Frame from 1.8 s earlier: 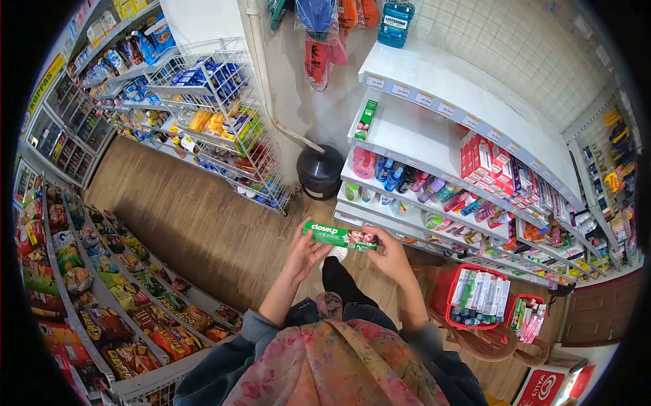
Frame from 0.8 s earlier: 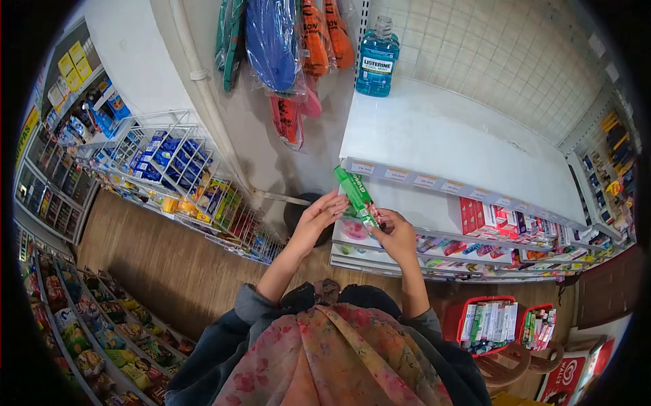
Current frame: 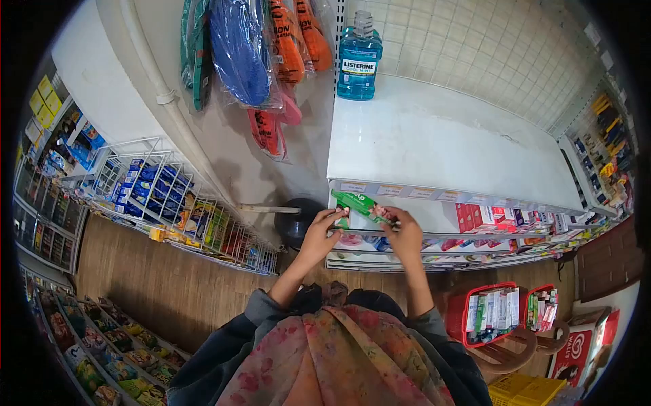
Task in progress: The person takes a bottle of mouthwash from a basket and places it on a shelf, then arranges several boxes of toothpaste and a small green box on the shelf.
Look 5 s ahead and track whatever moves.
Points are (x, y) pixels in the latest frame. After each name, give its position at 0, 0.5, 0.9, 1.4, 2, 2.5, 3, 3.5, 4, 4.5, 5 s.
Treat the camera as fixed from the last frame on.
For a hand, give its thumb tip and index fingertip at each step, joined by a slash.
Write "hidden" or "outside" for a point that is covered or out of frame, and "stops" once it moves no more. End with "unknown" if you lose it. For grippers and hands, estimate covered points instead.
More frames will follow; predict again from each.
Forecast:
green Closeup toothpaste box: (364, 208) (383, 206) (382, 210) (336, 211) (360, 214) (372, 209) (353, 210) (354, 210) (352, 202) stops
green Closeup toothpaste box: (342, 216) (342, 216) (342, 216) (342, 216) (342, 216) (343, 209) (340, 208) (339, 204) (338, 197) stops
left hand: (339, 228)/(344, 209) (340, 230)/(344, 210) (338, 230)/(344, 210) (339, 213)/(331, 199) (346, 225)/(346, 214) (340, 219)/(335, 200) (336, 215)/(333, 194) (333, 224)/(331, 201) (330, 225)/(335, 210) (336, 255)/(346, 248) (387, 319)/(400, 313)
right hand: (384, 223)/(389, 209) (401, 218)/(406, 203) (402, 210)/(392, 214) (370, 228)/(357, 223) (364, 215)/(369, 201) (374, 199)/(376, 193) (356, 205)/(362, 195) (352, 222)/(361, 211) (350, 227)/(353, 216) (361, 270)/(376, 258) (396, 326)/(406, 318)

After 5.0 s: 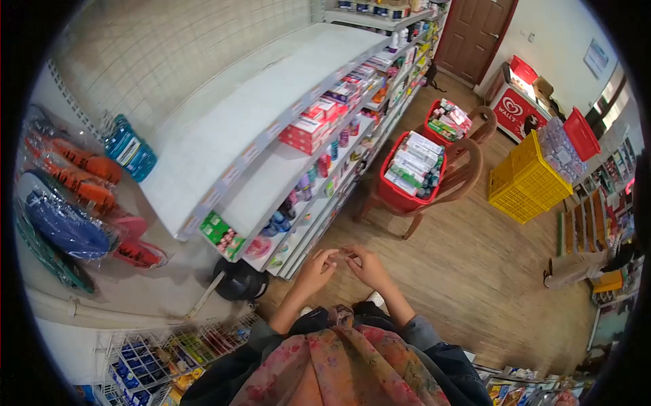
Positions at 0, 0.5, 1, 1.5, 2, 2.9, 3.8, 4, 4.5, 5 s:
green Closeup toothpaste box: (402, 181) (402, 181) (402, 181) (402, 181) (412, 170) (448, 142) (381, 274) (358, 312) (306, 332) (245, 223)
left hand: (334, 262)/(336, 248) (409, 228)/(410, 217) (402, 190)/(401, 185) (393, 166)/(388, 169) (403, 150)/(400, 152) (437, 140)/(440, 142) (371, 282)/(379, 268) (347, 319)/(347, 302) (266, 334)/(263, 327) (212, 272)/(216, 270)
right hand: (347, 257)/(346, 246) (431, 224)/(430, 214) (429, 199)/(430, 193) (417, 186)/(418, 188) (426, 177)/(425, 182) (452, 139)/(446, 117) (395, 267)/(372, 243) (376, 314)/(346, 293) (337, 330)/(308, 323) (264, 233)/(252, 216)

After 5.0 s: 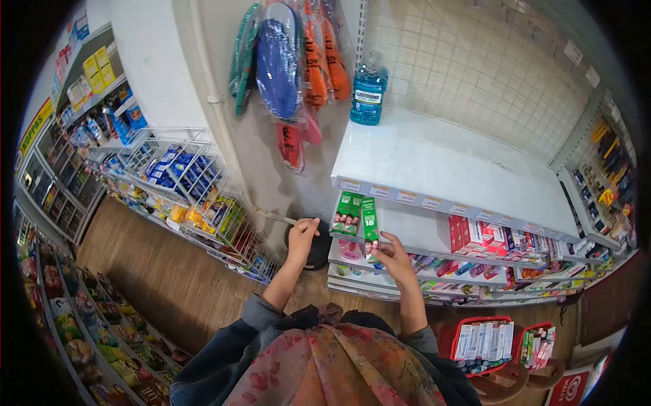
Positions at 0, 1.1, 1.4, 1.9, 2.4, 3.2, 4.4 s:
green Closeup toothpaste box: (370, 229) (363, 224) (364, 224) (362, 221) (363, 218) stops
left hand: (315, 219)/(318, 222) (339, 231)/(335, 207) (339, 232)/(334, 209) (338, 231)/(333, 210) (333, 230)/(330, 211) (323, 302)/(331, 293) (461, 392)/(464, 388)
right hand: (371, 249)/(379, 232) (362, 229)/(368, 212) (363, 231)/(366, 217) (362, 231)/(365, 217) (365, 230)/(369, 219) (348, 312)/(354, 302) outside/(474, 400)

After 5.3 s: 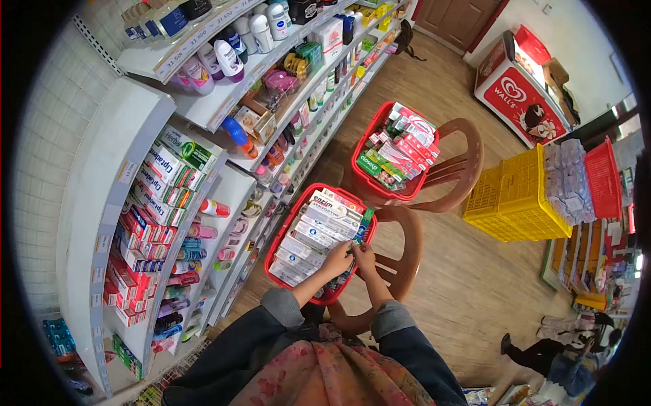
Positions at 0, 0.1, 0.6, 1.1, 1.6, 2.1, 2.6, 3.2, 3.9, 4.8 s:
green Closeup toothpaste box: (363, 228) (363, 229) (366, 251) (348, 349) outside outside outside outside (127, 377) (125, 371)
left hand: (351, 252)/(351, 238) (350, 253)/(350, 240) (356, 247)/(358, 241) (322, 322)/(335, 303) outside/(273, 389) outside outside outside (135, 384)/(132, 385) (142, 378)/(127, 371)
right hand: (352, 242)/(360, 241) (352, 241)/(360, 239) (366, 268)/(370, 258) (343, 336)/(326, 311) (276, 384)/(269, 378) outside outside (157, 394)/(145, 386) (121, 362)/(117, 353) (138, 385)/(127, 374)

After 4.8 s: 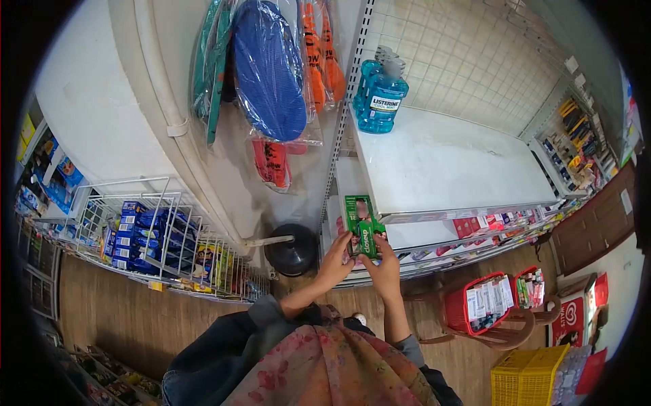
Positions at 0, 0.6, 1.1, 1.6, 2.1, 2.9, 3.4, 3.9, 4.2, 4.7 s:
left hand: (351, 255)/(350, 229) (347, 262)/(347, 237) (349, 263)/(349, 234) (349, 259)/(349, 233) (342, 263)/(341, 244) (450, 336)/(454, 325) (482, 341)/(484, 338) (500, 307)/(500, 301) (498, 293)/(499, 282) (496, 294)/(498, 280)
right hand: (363, 254)/(377, 235) (354, 251)/(368, 231) (355, 251)/(366, 231) (364, 252)/(369, 233) (389, 264)/(396, 248) (464, 339)/(468, 329) (491, 350)/(495, 343) (508, 326)/(512, 320) (508, 316)/(515, 308) (500, 310)/(504, 304)

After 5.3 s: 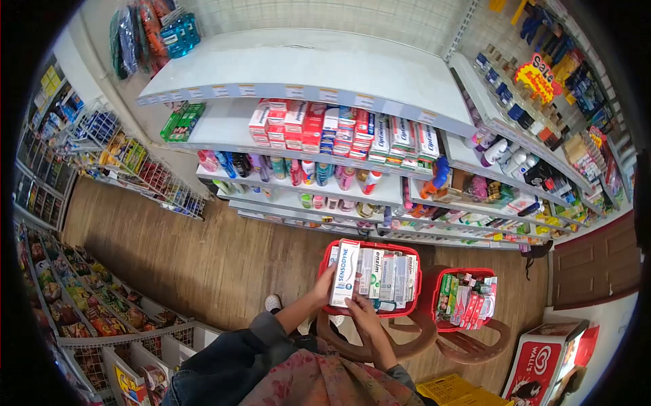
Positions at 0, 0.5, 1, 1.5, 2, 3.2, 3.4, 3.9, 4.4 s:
white Sensodyne toothpaste box: (344, 273) (317, 284) (276, 289) (219, 250) (227, 264) (213, 145) (213, 132) (216, 105) (213, 86)
left hand: (332, 259)/(353, 262) (306, 267)/(325, 271) (266, 277)/(283, 277) (197, 243)/(213, 245) (203, 258)/(214, 249) (174, 187)/(175, 154) (174, 171)/(171, 139) (178, 139)/(176, 108) (180, 111)/(177, 85)
right hand: (347, 298)/(343, 292) (303, 294)/(324, 269) (250, 274)/(278, 251) (185, 298)/(190, 269) (192, 286)/(198, 263) (182, 185)/(197, 155) (182, 172)/(196, 146) (188, 141)/(200, 116) (189, 114)/(197, 87)

